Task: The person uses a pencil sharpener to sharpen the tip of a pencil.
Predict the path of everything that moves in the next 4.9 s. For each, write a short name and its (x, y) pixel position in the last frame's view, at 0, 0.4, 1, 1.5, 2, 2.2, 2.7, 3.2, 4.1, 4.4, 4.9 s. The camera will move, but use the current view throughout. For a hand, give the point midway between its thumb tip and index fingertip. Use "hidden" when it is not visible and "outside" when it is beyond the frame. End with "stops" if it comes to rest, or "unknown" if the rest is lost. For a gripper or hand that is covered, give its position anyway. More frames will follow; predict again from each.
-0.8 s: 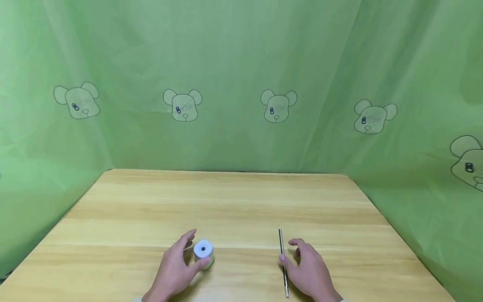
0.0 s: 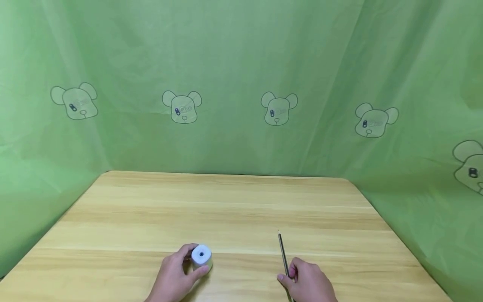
green and blue pencil sharpener: (202, 258) (201, 259) (199, 260) (201, 262) (202, 265) (203, 266) (202, 265) (205, 265) (209, 274) (210, 273) (213, 268)
black and silver striped pencil: (286, 267) (284, 266) (272, 254) (267, 258) (262, 261) (261, 262) (262, 260) (257, 268) (251, 274) (252, 275) (252, 267)
left hand: (218, 256) (218, 256) (217, 256) (221, 258) (225, 260) (225, 261) (224, 262) (226, 263) (232, 270) (232, 271) (230, 266)
right hand: (295, 276) (299, 273) (295, 258) (291, 262) (288, 264) (287, 265) (286, 263) (283, 268) (276, 275) (276, 277) (279, 265)

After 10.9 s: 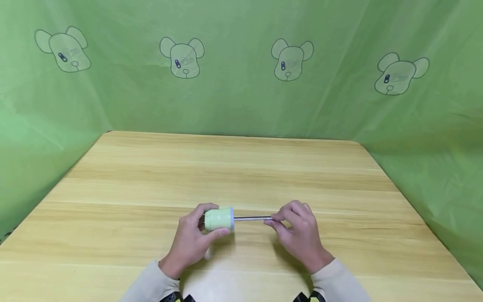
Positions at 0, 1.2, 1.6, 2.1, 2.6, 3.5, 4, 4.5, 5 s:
right hand: (280, 220) (290, 216) (276, 216) (277, 220) (276, 220) (276, 229) (277, 218) (279, 221) (280, 224)

